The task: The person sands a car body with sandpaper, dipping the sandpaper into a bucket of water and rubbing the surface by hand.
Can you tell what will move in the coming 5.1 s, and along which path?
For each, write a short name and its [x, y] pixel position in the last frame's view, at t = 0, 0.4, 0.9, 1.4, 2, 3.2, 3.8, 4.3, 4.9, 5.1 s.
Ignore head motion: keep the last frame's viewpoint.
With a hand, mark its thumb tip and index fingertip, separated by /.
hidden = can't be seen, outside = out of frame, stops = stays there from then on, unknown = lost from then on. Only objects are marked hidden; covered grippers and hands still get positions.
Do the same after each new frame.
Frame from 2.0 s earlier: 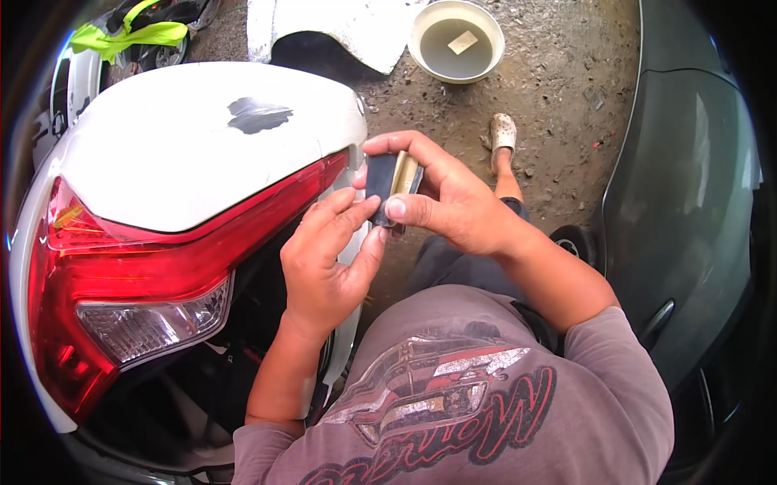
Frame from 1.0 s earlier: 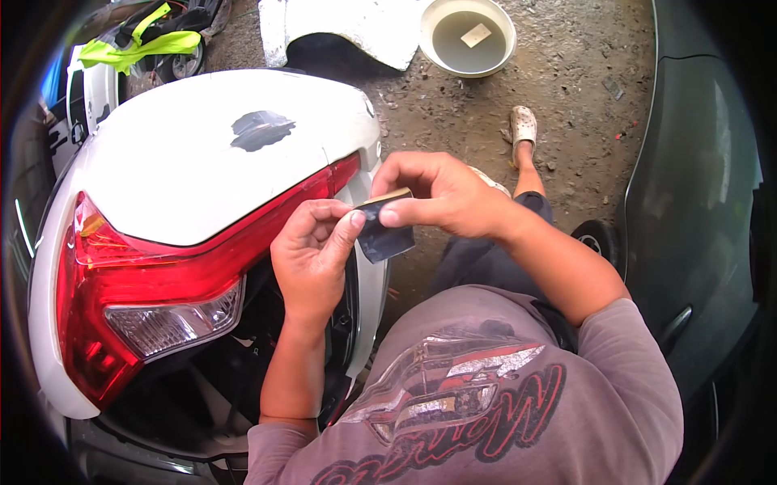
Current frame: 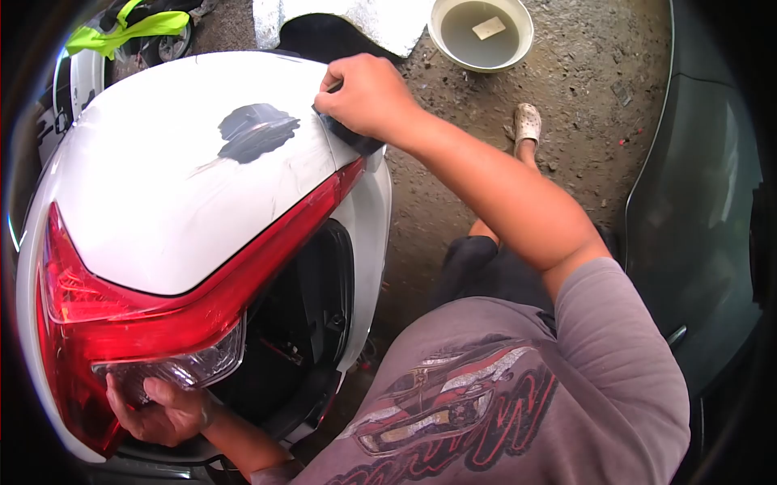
dark gray sandpaper sheet: [350, 124] [346, 116] [353, 132] [349, 120] [351, 127] [354, 163] [350, 158] [349, 160] [346, 147] [351, 168]
right hand: [324, 98]/[328, 96] [316, 97]/[320, 92] [321, 114]/[328, 107] [312, 102]/[318, 97] [320, 108]/[319, 102] [333, 133]/[331, 130] [326, 124]/[328, 119] [330, 123]/[331, 122] [326, 112]/[326, 109] [332, 131]/[333, 130]

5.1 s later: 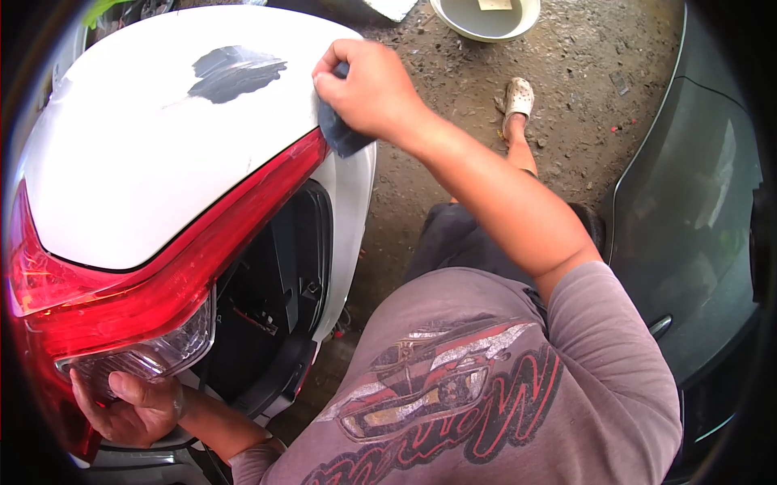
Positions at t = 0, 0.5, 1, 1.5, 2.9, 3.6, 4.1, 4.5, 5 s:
dark gray sandpaper sheet: [341, 120] [345, 116] [340, 123] [342, 138] [343, 149] [346, 120] [386, 178] [434, 188] [456, 189]
left hand: [102, 381]/[74, 379] [102, 379]/[74, 381] [102, 377]/[73, 383] [101, 375]/[77, 376] [103, 378]/[76, 378] [102, 379]/[76, 380] [122, 374]/[88, 371] [394, 202]/[386, 187] [433, 166]/[430, 165]
right hand: [323, 78]/[323, 78] [332, 73]/[336, 62] [325, 82]/[332, 75] [321, 100]/[329, 92] [325, 114]/[334, 110] [325, 83]/[332, 75] [369, 153]/[368, 138] [437, 194]/[419, 163] [448, 152]/[441, 130]

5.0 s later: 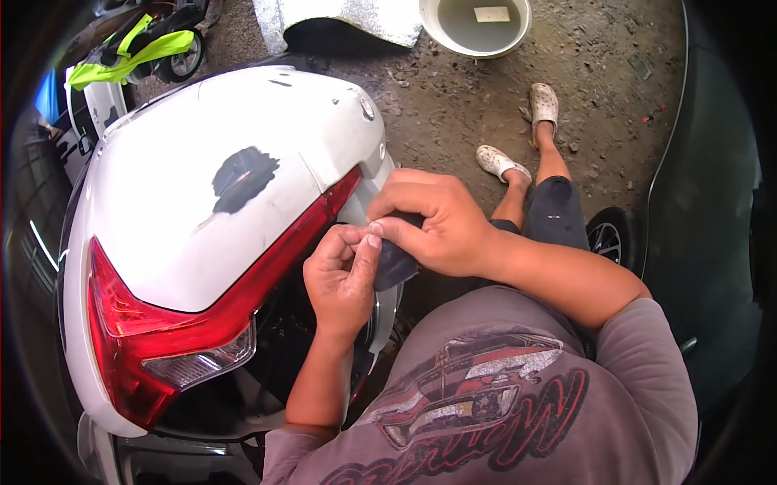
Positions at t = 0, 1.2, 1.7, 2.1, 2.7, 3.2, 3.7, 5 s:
dark gray sandpaper sheet: [393, 255] [341, 146] [308, 143] [309, 148] [315, 159] [325, 177] [326, 182] [319, 137]
left hand: [376, 238]/[376, 236] [140, 362]/[119, 357] [150, 347]/[121, 355] [151, 354]/[124, 359] [156, 360]/[126, 366] [164, 367]/[132, 375] [163, 368]/[131, 379] [139, 292]/[114, 294]
right hand: [382, 229]/[374, 213] [327, 140]/[325, 133] [294, 137]/[307, 134] [299, 144]/[313, 143] [302, 149]/[316, 152] [306, 161]/[320, 163] [309, 168]/[322, 172] [295, 138]/[305, 137]

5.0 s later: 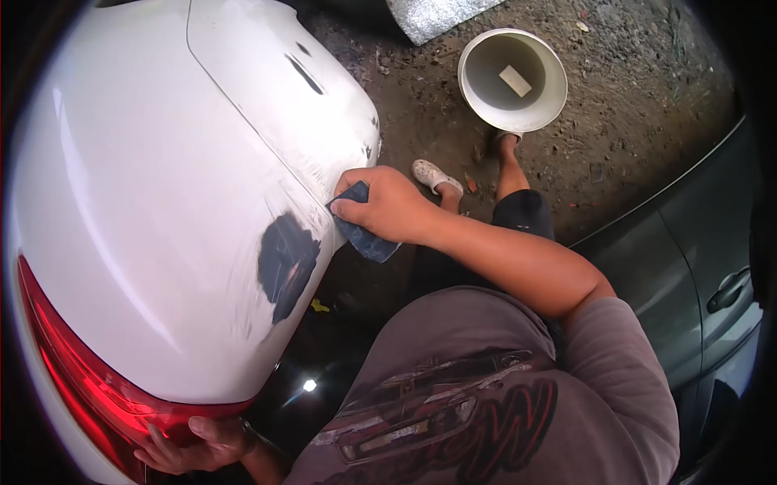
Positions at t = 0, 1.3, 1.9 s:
dark gray sandpaper sheet: [364, 223] [322, 185] [319, 183]
left hand: [190, 419]/[146, 424] [192, 419]/[144, 409] [190, 422]/[146, 412]
right hand: [336, 209]/[341, 204] [299, 169]/[307, 170] [298, 171]/[308, 172]

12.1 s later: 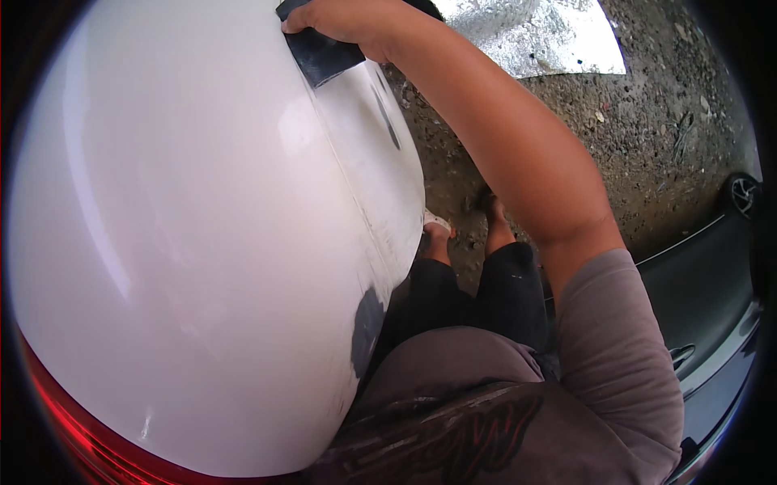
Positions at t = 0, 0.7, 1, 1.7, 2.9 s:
dark gray sandpaper sheet: [319, 46] [322, 57] [331, 77] [366, 160] [325, 73]
right hand: [296, 25]/[313, 27] [294, 34]/[311, 38] [296, 68]/[316, 65] [342, 150]/[350, 146] [304, 70]/[319, 63]

